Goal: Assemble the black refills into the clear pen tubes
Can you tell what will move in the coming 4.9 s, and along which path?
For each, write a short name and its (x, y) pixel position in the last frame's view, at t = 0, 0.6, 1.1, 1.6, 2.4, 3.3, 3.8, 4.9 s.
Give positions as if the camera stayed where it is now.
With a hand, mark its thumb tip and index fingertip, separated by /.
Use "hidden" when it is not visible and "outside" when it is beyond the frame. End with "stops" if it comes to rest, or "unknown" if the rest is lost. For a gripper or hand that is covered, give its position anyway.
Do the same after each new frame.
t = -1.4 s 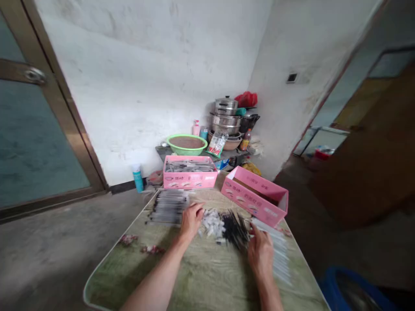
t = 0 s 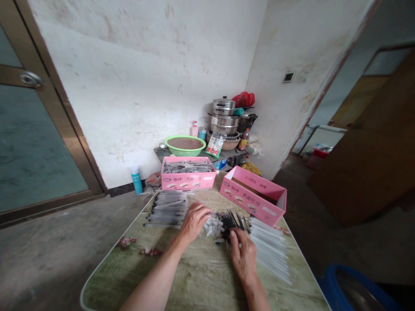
clear pen tube: (210, 213) (222, 218) (218, 222) (217, 223) (217, 224) (216, 224) (200, 214) (191, 206)
left hand: (210, 214)/(213, 215) (214, 214)/(215, 202) (210, 210)/(213, 213) (210, 210)/(212, 215) (209, 211)/(211, 214) (210, 210)/(211, 214) (205, 207)/(206, 210) (192, 199)/(193, 200)
right hand: (233, 235)/(230, 232) (233, 230)/(230, 240) (229, 231)/(223, 241) (226, 233)/(223, 244) (224, 235)/(224, 242) (226, 233)/(223, 243) (249, 231)/(248, 234) (249, 233)/(248, 238)

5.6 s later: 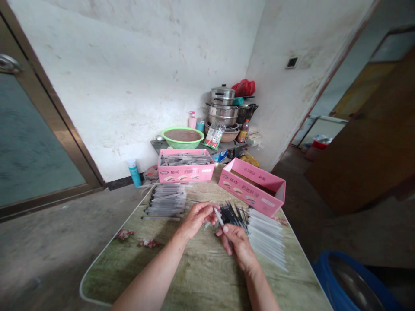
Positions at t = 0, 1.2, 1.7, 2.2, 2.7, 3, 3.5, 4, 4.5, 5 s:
clear pen tube: (219, 218) (266, 219) hidden hidden hidden hidden hidden hidden hidden hidden
clear pen tube: hidden hidden hidden (173, 188) (220, 215) (220, 209) (217, 216) stops
left hand: (214, 208)/(220, 209) (199, 201)/(203, 197) (174, 195)/(175, 190) (182, 194)/(184, 192) (218, 216)/(222, 216) (210, 205)/(211, 193) (209, 202)/(210, 205) stops
right hand: (226, 225)/(218, 236) (268, 220)/(265, 218) (264, 221)/(261, 215) (253, 221)/(251, 213) (231, 221)/(228, 229) (234, 219)/(231, 228) (228, 223)/(223, 230) (226, 224)/(224, 234) (227, 223)/(221, 232) (224, 225)/(223, 234)

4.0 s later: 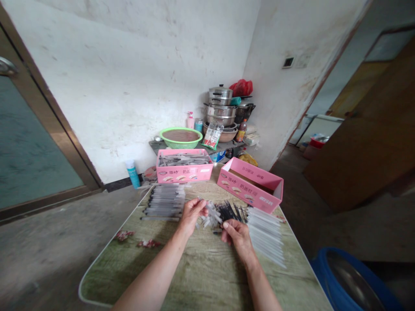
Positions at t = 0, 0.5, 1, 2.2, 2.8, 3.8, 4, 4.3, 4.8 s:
clear pen tube: (215, 214) (215, 215) (215, 215) (215, 215) (194, 204) (205, 204) (190, 199) (191, 200) (216, 213)
black pen refill: hidden hidden hidden hidden (225, 220) (220, 219) (226, 217) (237, 218) hidden
left hand: (207, 201)/(207, 205) (207, 202)/(207, 205) (207, 201)/(207, 205) (207, 201)/(207, 204) (200, 197)/(200, 201) (204, 200)/(206, 201) (192, 194)/(193, 195) (193, 193)/(194, 194) (212, 207)/(217, 207)
right hand: (225, 222)/(223, 233) (225, 222)/(220, 231) (222, 224)/(222, 233) (222, 225)/(223, 229) (227, 222)/(230, 229) (224, 222)/(223, 235) (231, 221)/(230, 233) (236, 221)/(236, 227) (224, 224)/(223, 234)

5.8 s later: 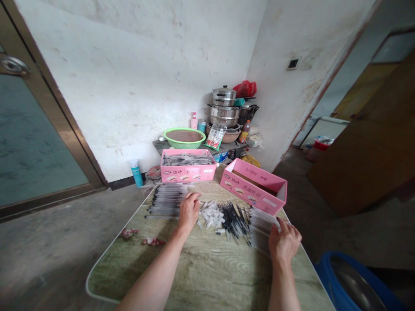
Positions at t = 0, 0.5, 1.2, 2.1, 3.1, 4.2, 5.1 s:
clear pen tube: hidden hidden (178, 193) (212, 210) (215, 212) stops
left hand: (197, 201)/(203, 196) (186, 199)/(187, 196) (187, 200)/(190, 198) (203, 196)/(200, 194) (205, 198)/(203, 196) stops
right hand: (275, 225)/(277, 219) (271, 223)/(273, 217) (267, 222)/(269, 217) (228, 223)/(220, 232) (228, 224)/(225, 233) (227, 224)/(223, 234) (224, 228)/(227, 237)

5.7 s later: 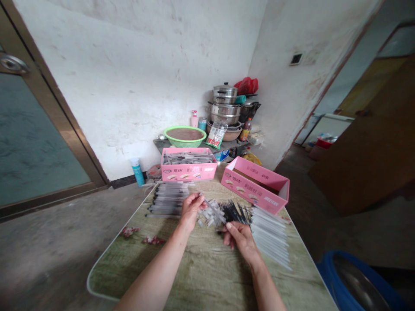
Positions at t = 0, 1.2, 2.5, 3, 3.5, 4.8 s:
clear pen tube: (215, 213) (213, 211) (220, 216) (189, 193) (216, 216) (215, 212)
black pen refill: hidden hidden (234, 249) (243, 251) (240, 215) hidden
left hand: (206, 197)/(203, 196) (202, 195)/(200, 195) (218, 206)/(219, 207) (195, 191)/(194, 190) (207, 198)/(207, 197) (214, 203)/(212, 206)
right hand: (227, 224)/(225, 234) (226, 226)/(229, 231) (226, 222)/(218, 231) (232, 233)/(227, 230) (237, 209)/(236, 203) (217, 224)/(218, 232)

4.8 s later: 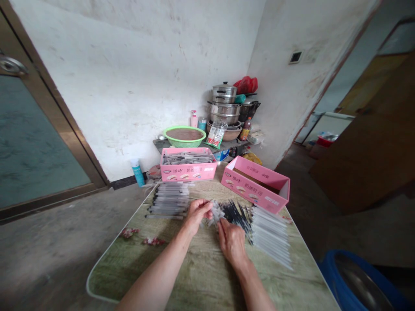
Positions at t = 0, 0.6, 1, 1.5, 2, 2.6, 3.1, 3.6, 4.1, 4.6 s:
clear pen tube: (215, 213) (215, 214) (217, 214) (264, 216) hidden hidden hidden hidden hidden hidden
clear pen tube: hidden hidden hidden hidden hidden (178, 196) (183, 189) (193, 195) (212, 209) (212, 209)
left hand: (213, 204)/(212, 206) (214, 203)/(212, 206) (208, 198)/(208, 200) (213, 211)/(219, 203) (202, 204)/(207, 197) (185, 203)/(189, 199) (192, 193)/(194, 191) (186, 188)/(186, 186) (202, 195)/(202, 192) (202, 195)/(201, 196)
right hand: (216, 224)/(218, 232) (221, 219)/(217, 232) (222, 221)/(219, 222) (267, 218)/(265, 216) (263, 218)/(261, 214) (254, 216)/(253, 212) (248, 217)/(246, 211) (230, 218)/(225, 215) (227, 219)/(221, 230) (230, 217)/(223, 229)

